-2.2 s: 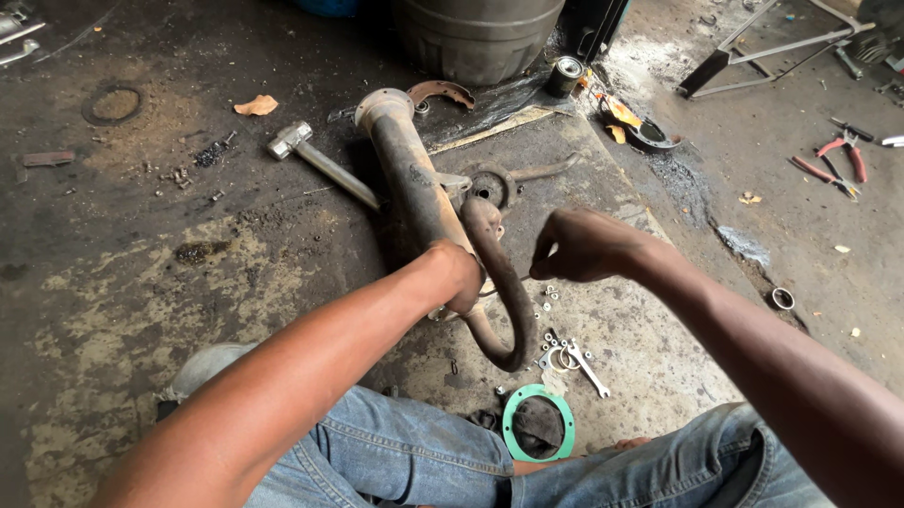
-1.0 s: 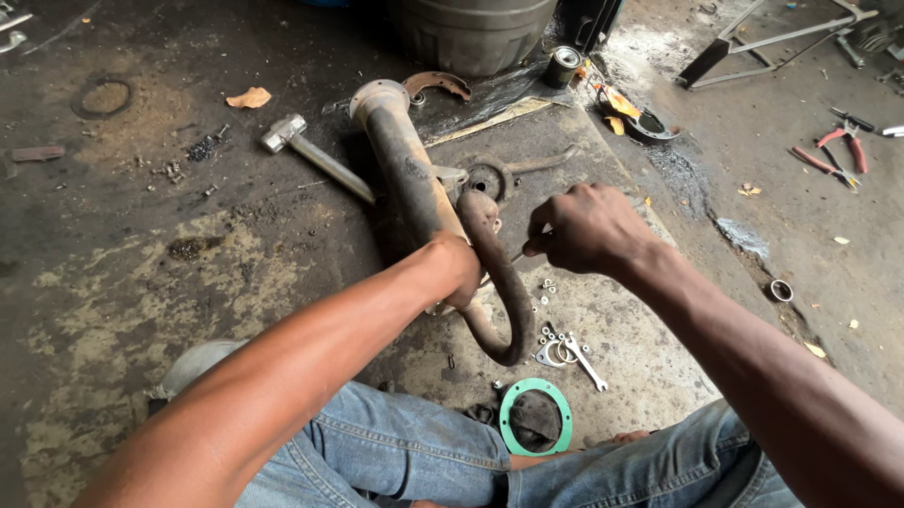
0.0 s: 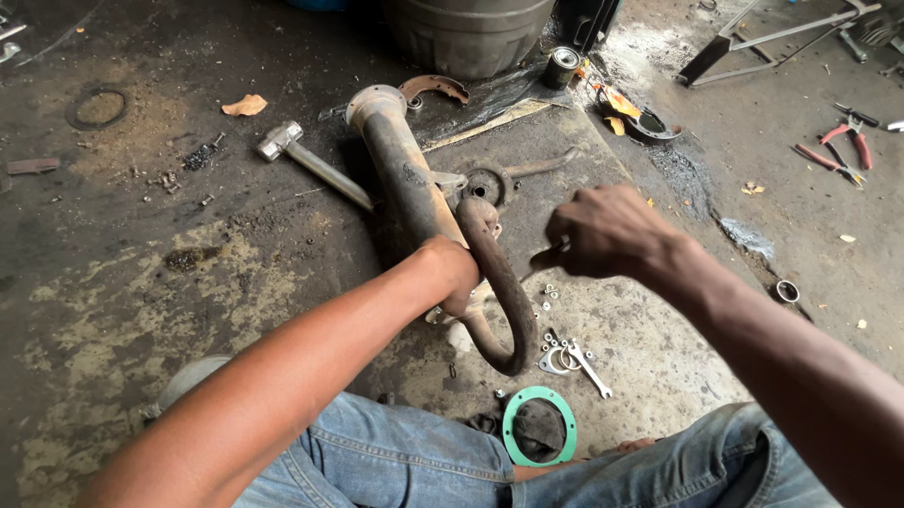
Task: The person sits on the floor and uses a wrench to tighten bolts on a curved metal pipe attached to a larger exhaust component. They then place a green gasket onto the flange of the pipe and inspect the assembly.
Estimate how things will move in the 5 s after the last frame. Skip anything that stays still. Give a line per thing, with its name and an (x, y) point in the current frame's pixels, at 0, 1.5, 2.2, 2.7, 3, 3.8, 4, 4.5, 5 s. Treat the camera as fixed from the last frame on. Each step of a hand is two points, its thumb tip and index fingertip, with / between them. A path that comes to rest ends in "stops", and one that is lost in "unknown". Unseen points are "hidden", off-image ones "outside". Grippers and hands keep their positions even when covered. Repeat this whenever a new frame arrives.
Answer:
long steel combination wrench: (531, 274) (526, 283) (517, 291) (511, 289) (513, 272) (523, 267) (524, 269) (523, 273) (517, 285)
left hand: (449, 308)/(449, 293) (453, 299)/(446, 297) (444, 292)/(440, 294) (449, 306)/(440, 289) (441, 292)/(435, 288) (438, 291)/(436, 288) (435, 293)/(432, 290) stops
right hand: (529, 264)/(580, 263) (548, 274)/(556, 282) (530, 287)/(546, 302) (516, 292)/(555, 301) (508, 273)/(563, 278) (549, 239)/(572, 256) (556, 242)/(571, 256) (552, 248)/(577, 265) (532, 267)/(543, 284)

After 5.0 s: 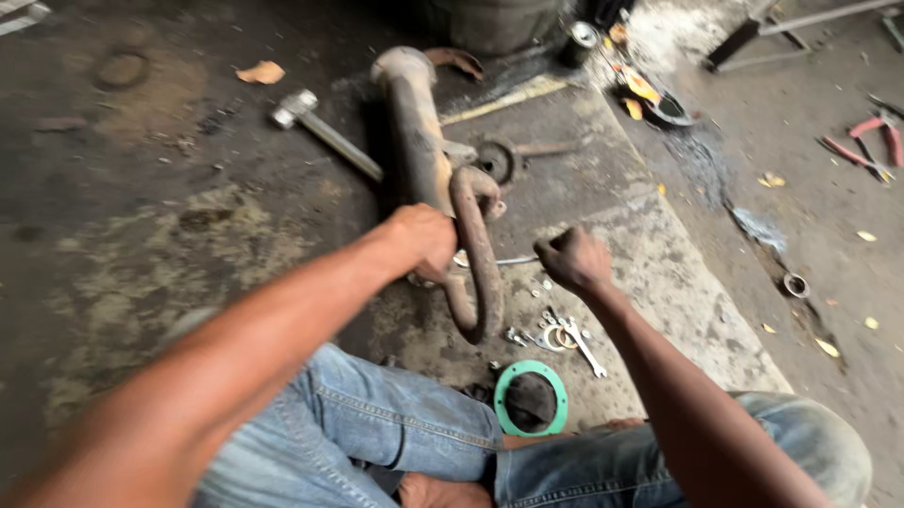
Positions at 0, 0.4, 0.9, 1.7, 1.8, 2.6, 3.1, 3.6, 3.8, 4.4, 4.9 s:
rusty exhaust muffler with curved pipe: (429, 183) (422, 186) (454, 180) (451, 185) (447, 187) (431, 193) stops
long steel combination wrench: (520, 260) (517, 268) (545, 234) (590, 219) (589, 217) (553, 237) (546, 251) (543, 258) (541, 277) (506, 294) (493, 286)
short steel open-end wrench: hidden hidden (427, 203) (389, 162) (367, 195) (441, 253) hidden hidden hidden hidden hidden
left hand: (436, 268)/(433, 256) (425, 263)/(431, 251) (418, 202)/(411, 198) (439, 176)/(435, 183) (392, 198)/(413, 217) (435, 263)/(449, 250) (441, 260)/(434, 266) (469, 270)/(458, 277) (450, 271)/(444, 273) (448, 282)/(439, 277) (453, 275)/(450, 278)
right hand: (536, 242)/(546, 259) (532, 268)/(558, 278) (551, 249)/(545, 274) (545, 236)/(544, 249) (548, 234)/(543, 248) (565, 252)/(564, 263) (557, 259)/(558, 268) (558, 266)/(561, 276) (577, 276)/(567, 282) (534, 281)/(558, 297) (534, 268)/(540, 279)

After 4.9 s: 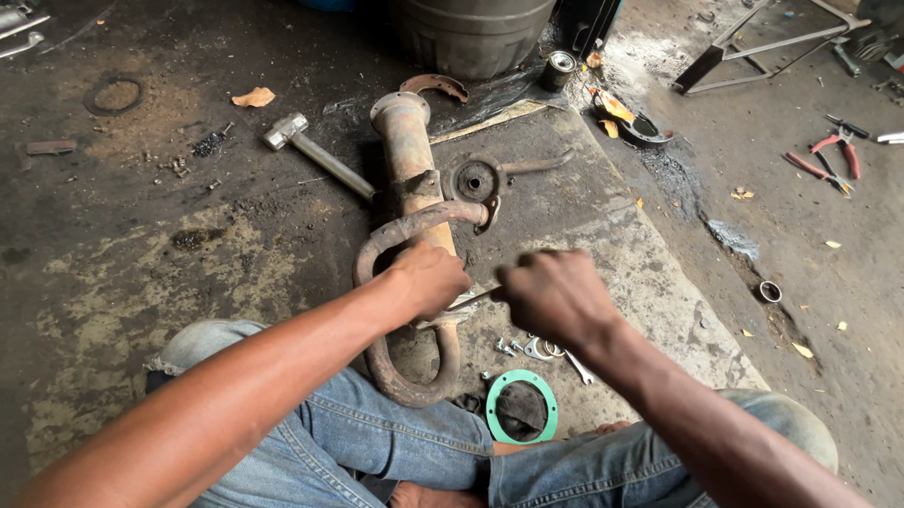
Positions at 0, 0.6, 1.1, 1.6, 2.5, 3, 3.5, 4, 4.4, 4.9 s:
rusty exhaust muffler with curved pipe: (420, 212) (420, 212) (420, 212) (420, 212) (420, 212) (412, 211) (413, 191) (497, 252) (447, 233) (407, 262)
long steel combination wrench: (477, 299) (474, 287) (501, 305) (514, 296) (582, 206) (586, 251) (630, 288) stops
short steel open-end wrench: hidden hidden hidden hidden (512, 245) (570, 278) (633, 314) stops
left hand: (440, 291)/(437, 293) (427, 288)/(423, 294) (428, 281)/(432, 285) (422, 281)/(428, 284) (516, 259)/(513, 276) (422, 239)/(414, 186) (396, 180)/(390, 173) (479, 214)/(485, 206) (424, 183)/(423, 173) (385, 220)/(381, 212)
right hand: (518, 281)/(523, 292) (494, 276)/(512, 281) (519, 296)/(520, 301) (547, 291)/(540, 291) (557, 257)/(544, 257) (579, 286)/(581, 271) (540, 258)/(546, 250) (588, 223)/(528, 224) (531, 210)/(505, 216) (473, 237)/(453, 250)

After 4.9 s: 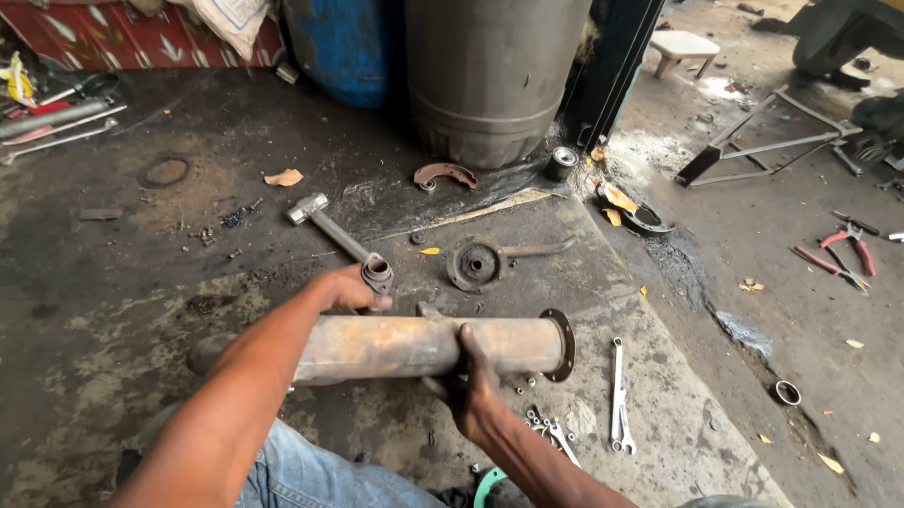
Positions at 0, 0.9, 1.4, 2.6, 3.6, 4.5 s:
rusty exhaust muffler with curved pipe: (410, 347) (381, 312) (369, 311) (357, 322) stops
green ring gasket: (494, 491) (494, 491) (494, 491) (522, 445) (540, 315) (502, 397)
black cloth rag: (504, 498) (504, 498) (504, 498) (504, 498) (504, 498) (558, 300)
left hand: (389, 306)/(387, 298) (316, 364)/(331, 284) (348, 364)/(352, 270) (371, 358)/(381, 282) (371, 360)/(375, 280) (365, 367)/(373, 287)
right hand: (468, 332)/(451, 341) (517, 293)/(499, 297) (487, 289)/(487, 303) (545, 414)/(554, 415) (558, 325)/(557, 307) (553, 305)/(549, 279)

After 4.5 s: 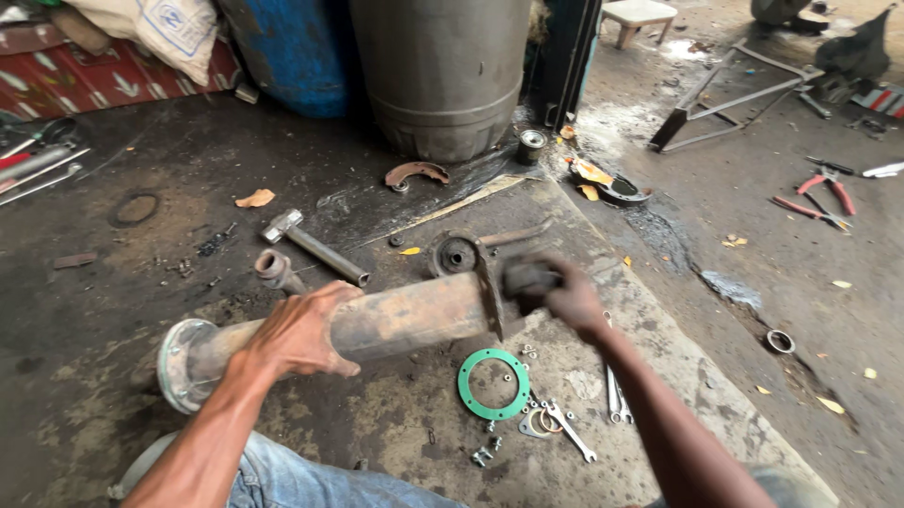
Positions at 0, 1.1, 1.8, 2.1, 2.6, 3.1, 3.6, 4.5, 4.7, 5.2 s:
rusty exhaust muffler with curved pipe: (332, 336) (331, 335) (341, 344) (321, 324) (329, 320) (324, 320) (320, 319) (325, 323) stops
green ring gasket: (493, 384) (493, 384) (493, 384) (493, 384) (493, 384) (493, 384) (493, 384) (503, 315) (495, 297) (488, 296)
black cloth rag: (527, 282) (541, 374) (500, 376) (541, 309) (495, 336) (498, 279) (522, 447) (505, 485) stops
left hand: (346, 374)/(347, 293) (347, 375)/(352, 291) (349, 384)/(372, 308) (340, 370)/(342, 285) (351, 361)/(348, 276) (349, 360)/(347, 274) (344, 355)/(339, 271) (344, 369)/(345, 281) stops
right hand: (527, 287)/(521, 261) (529, 364)/(512, 360) (513, 394)/(502, 404) (547, 309)/(526, 300) (498, 307)/(486, 320) (491, 314)/(487, 309) (527, 439)/(496, 422) (525, 305)/(521, 298) (507, 300)/(509, 283) (496, 305)/(497, 282)

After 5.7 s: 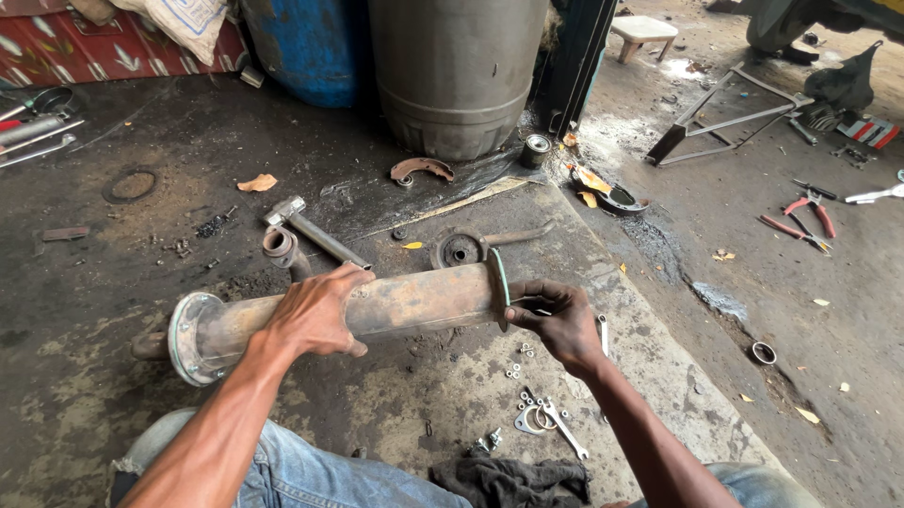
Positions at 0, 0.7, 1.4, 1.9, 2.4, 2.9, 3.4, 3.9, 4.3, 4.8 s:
rusty exhaust muffler with curved pipe: (339, 313) (343, 319) (344, 322) (345, 321) (342, 319) (344, 319) (347, 321) (348, 326) stops
green ring gasket: (499, 288) (502, 300) (504, 308) (502, 307) (502, 302) (503, 304) (506, 309) (506, 311) (509, 317) (511, 318)
left hand: (360, 359)/(364, 275) (356, 361)/(370, 281) (362, 364)/(374, 285) (361, 363)/(374, 286) (356, 362)/(370, 284) (358, 363)/(372, 283) (363, 367)/(376, 278) (466, 378)/(454, 274) (514, 378)/(491, 258) (513, 373)/(499, 265)
right hand: (510, 316)/(510, 296) (510, 324)/(500, 270) (510, 331)/(500, 275) (509, 330)/(499, 277) (533, 286)/(507, 272) (510, 308)/(499, 275) (506, 318)/(499, 284) (505, 321)/(497, 287) stops

